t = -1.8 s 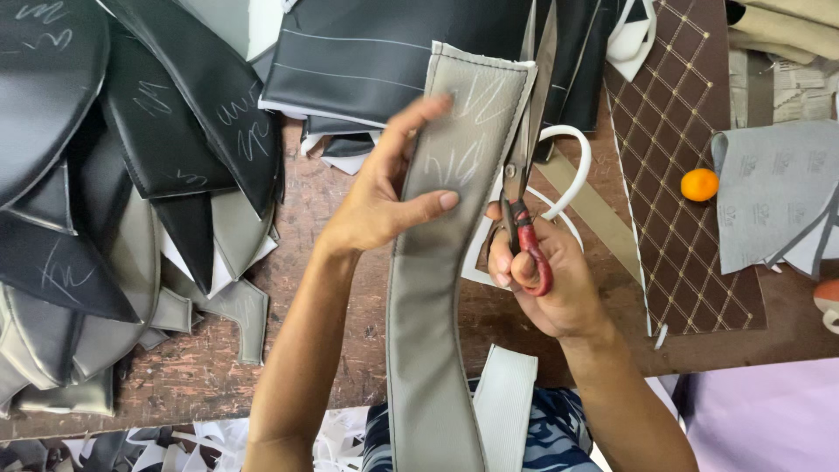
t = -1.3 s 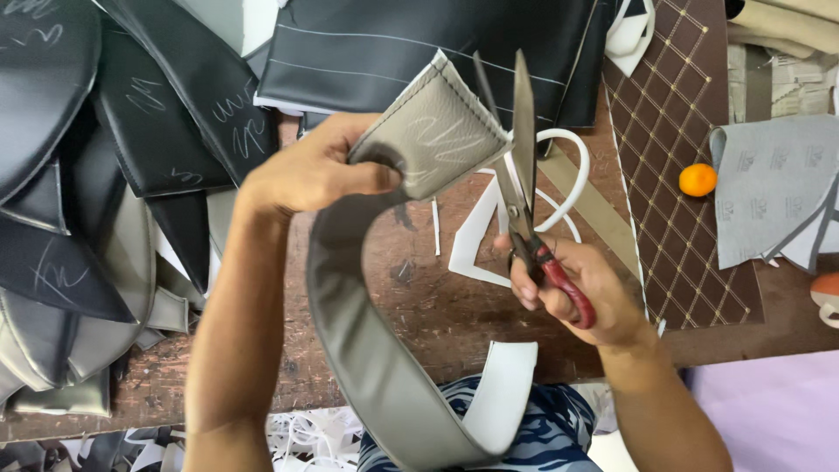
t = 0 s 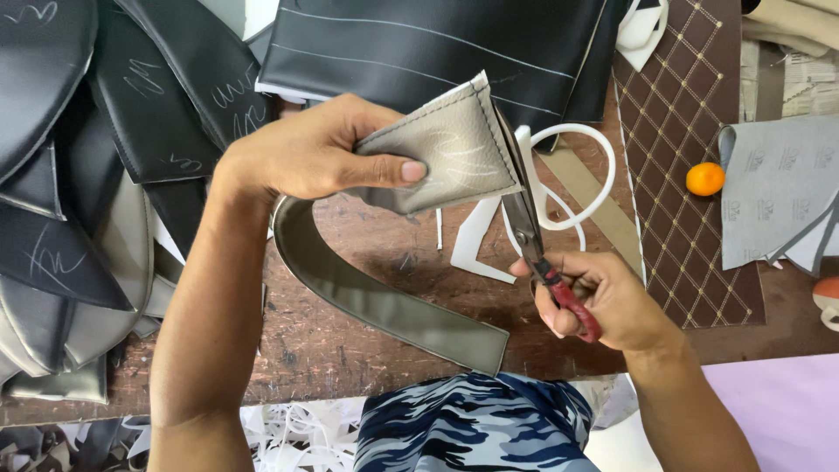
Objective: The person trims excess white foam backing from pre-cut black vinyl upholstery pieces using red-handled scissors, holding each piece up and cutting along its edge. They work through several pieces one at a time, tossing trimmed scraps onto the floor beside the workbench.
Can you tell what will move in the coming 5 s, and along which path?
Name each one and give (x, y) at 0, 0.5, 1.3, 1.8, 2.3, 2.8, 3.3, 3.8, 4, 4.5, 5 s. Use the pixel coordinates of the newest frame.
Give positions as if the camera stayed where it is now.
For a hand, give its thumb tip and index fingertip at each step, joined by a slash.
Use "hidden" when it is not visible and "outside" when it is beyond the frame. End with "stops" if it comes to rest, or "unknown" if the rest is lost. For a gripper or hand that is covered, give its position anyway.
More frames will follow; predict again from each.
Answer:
red-handled scissors: (528, 236) (528, 232) (569, 218) (638, 224) (633, 141) (580, 86) (704, 105) (605, 204) (550, 240) (552, 257) (548, 255)
long grey vinyl strip: (308, 249) (320, 259) (215, 234) (142, 216) stops
black vinyl panel with two white lines: (433, 46) (433, 46) (433, 46) (433, 46) (433, 46) (433, 46) (475, 21) (415, 81) (392, 73) (428, 104) (446, 110)
bunch of curly white foam trimmings: (544, 203) (544, 203) (544, 203) (536, 227) (311, 357) hidden hidden hidden hidden hidden hidden
left hand: (415, 179)/(430, 166) (428, 207)/(452, 192) unknown
right hand: (548, 301)/(520, 268) (550, 314)/(510, 260) (571, 286)/(550, 254) (625, 281)/(611, 256) (584, 173)/(593, 167) (555, 101)/(566, 101) (643, 171)/(662, 156) (560, 270)/(570, 233) (538, 316)/(533, 255) (559, 343)/(528, 275) (557, 340)/(527, 279)

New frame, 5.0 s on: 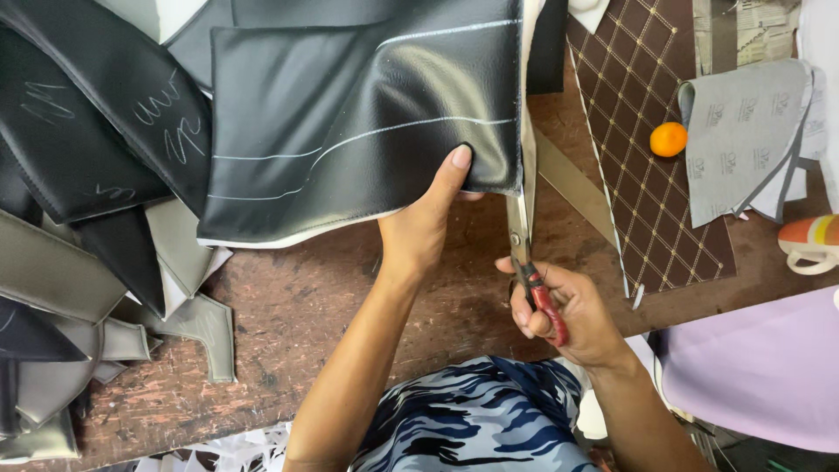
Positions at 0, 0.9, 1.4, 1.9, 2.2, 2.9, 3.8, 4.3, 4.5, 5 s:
red-handled scissors: (520, 240) (525, 249) (523, 271) (526, 257) (527, 257) (527, 255) (536, 235) (547, 218) (552, 212) (554, 239)
black vinyl panel with two white lines: (367, 125) (374, 140) (373, 145) (365, 161) (364, 165) (364, 172) (368, 188) (372, 198) (373, 206) (222, 103)
left hand: (462, 152)/(451, 134) (489, 245)/(493, 236) (482, 249)/(507, 188) (476, 265)/(510, 219) (472, 274)/(508, 228) (471, 284)/(509, 241) (467, 309)/(500, 265) (468, 319)/(492, 285) (462, 325)/(485, 290) (140, 113)/(118, 73)
right hand: (538, 327)/(503, 266) (530, 317)/(507, 281) (524, 328)/(506, 306) (539, 286)/(506, 283) (537, 284)/(508, 278) (533, 283)/(510, 274) (534, 258)/(522, 264) (547, 241)/(532, 252) (552, 238)/(538, 247) (527, 275)/(524, 281)

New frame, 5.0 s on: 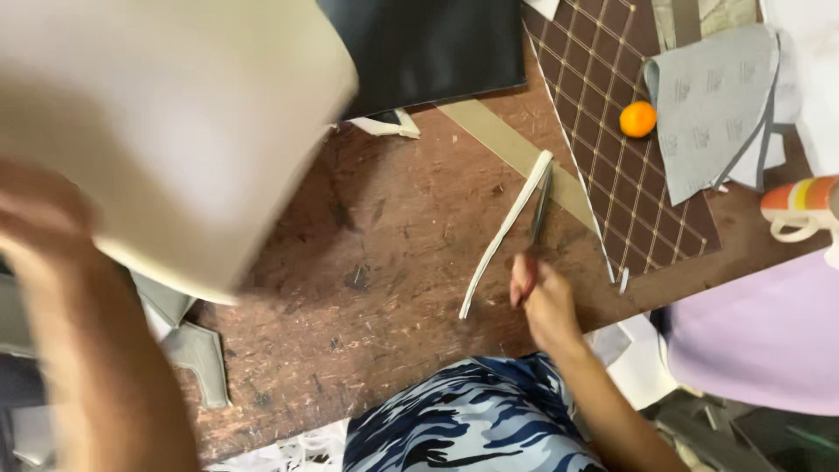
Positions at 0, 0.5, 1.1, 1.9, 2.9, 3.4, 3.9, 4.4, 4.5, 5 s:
red-handled scissors: (537, 229) (348, 385) (554, 235) (521, 224) (501, 249) (502, 239) (501, 232) (505, 211) (514, 201) (517, 136)
black vinyl panel with two white lines: (184, 131) (289, 116) (383, 102) (392, 94) (391, 113) (394, 115) (397, 116) (391, 110) (387, 116) (376, 126)
thin white foam strip: (505, 233) (505, 233) (277, 415) hidden hidden hidden hidden hidden hidden hidden
right hand: (514, 268)/(512, 274) (404, 402)/(397, 384) (546, 266)/(537, 258) (524, 253)/(508, 252) (513, 288)/(487, 280) (514, 273)/(489, 268) (512, 263)/(488, 258) (507, 243)/(497, 251) (510, 225)/(496, 225) (488, 161)/(498, 163)

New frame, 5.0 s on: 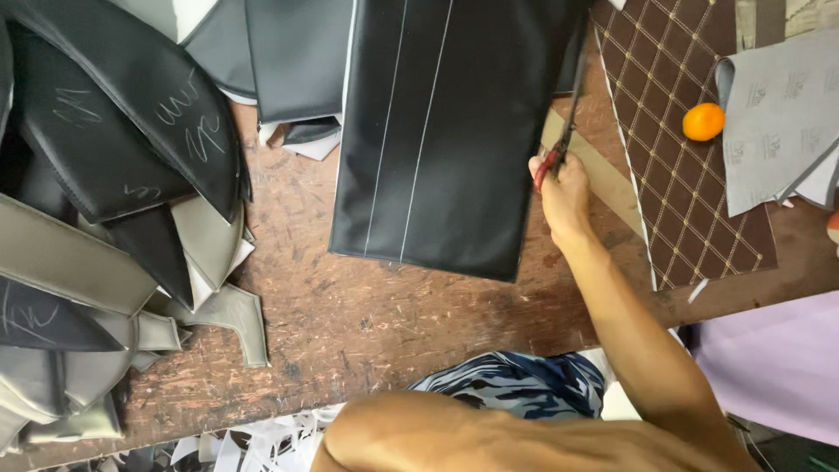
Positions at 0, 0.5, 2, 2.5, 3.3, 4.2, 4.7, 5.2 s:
red-handled scissors: (566, 131) (524, 149) (578, 218) (537, 261) (547, 275) (560, 306) (557, 299) (559, 282)
black vinyl panel with two white lines: (432, 108) (423, 128) (378, 171) (376, 176) (381, 194) (384, 219) (389, 224) (390, 234)
right hand: (533, 154)/(542, 157) (490, 192)/(498, 192) (561, 269)/(547, 242) (574, 315)/(517, 297) (577, 320)/(530, 299) (583, 335)/(539, 325) (581, 330)/(544, 326) (580, 313)/(551, 308)

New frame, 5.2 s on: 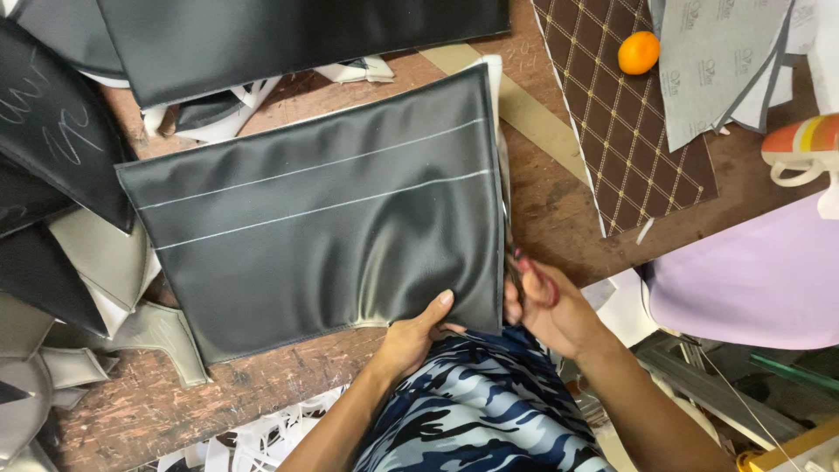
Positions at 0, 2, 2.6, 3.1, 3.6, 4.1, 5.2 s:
red-handled scissors: (510, 243) (504, 212) (426, 296) (488, 223) (451, 226) (441, 209) (437, 214)
black vinyl panel with two white lines: (328, 216) outside (258, 31) (261, 49) (276, 96) (286, 108) (296, 134)
left hand: (447, 295)/(461, 298) outside (237, 175)/(287, 153) (348, 109)/(343, 101) (351, 157)/(347, 148) (355, 167)/(355, 158) (381, 230)/(378, 218)
right hand: (533, 272)/(505, 271) (496, 240)/(483, 235) (457, 334)/(453, 311) (504, 271)/(480, 250) (478, 258)/(443, 246) (468, 250)/(436, 237) (466, 249)/(444, 253)

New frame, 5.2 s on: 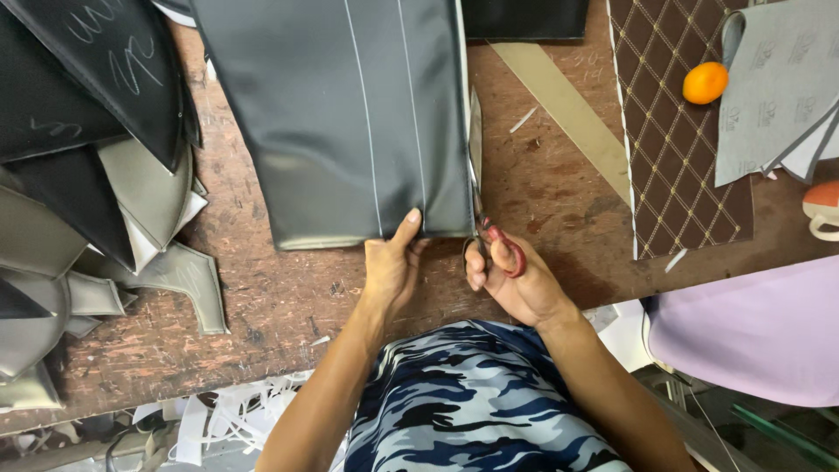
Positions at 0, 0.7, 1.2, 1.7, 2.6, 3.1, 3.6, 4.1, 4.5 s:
red-handled scissors: (477, 207) (472, 207) (469, 197) (464, 179) (456, 128) (450, 110) (444, 97) (446, 90) (447, 88)
black vinyl panel with two white lines: (347, 105) (346, 125) (347, 134) (345, 133) (338, 126) (332, 129) (329, 141) (329, 148) (331, 155)
left hand: (414, 215)/(411, 203) (410, 254)/(409, 241) (406, 274)/(406, 256) (402, 284)/(398, 265) (385, 302)/(382, 281) (373, 310)/(380, 301) (363, 317)/(362, 317) (357, 326)/(355, 313) (355, 330)/(356, 325)
right hand: (502, 247)/(476, 248) (486, 242)/(470, 241) (481, 231)/(463, 226) (469, 209)/(457, 211) (465, 157)/(448, 166) (456, 138)/(443, 152) (449, 124)/(436, 144) (452, 115)/(433, 125) (445, 115)/(448, 139)

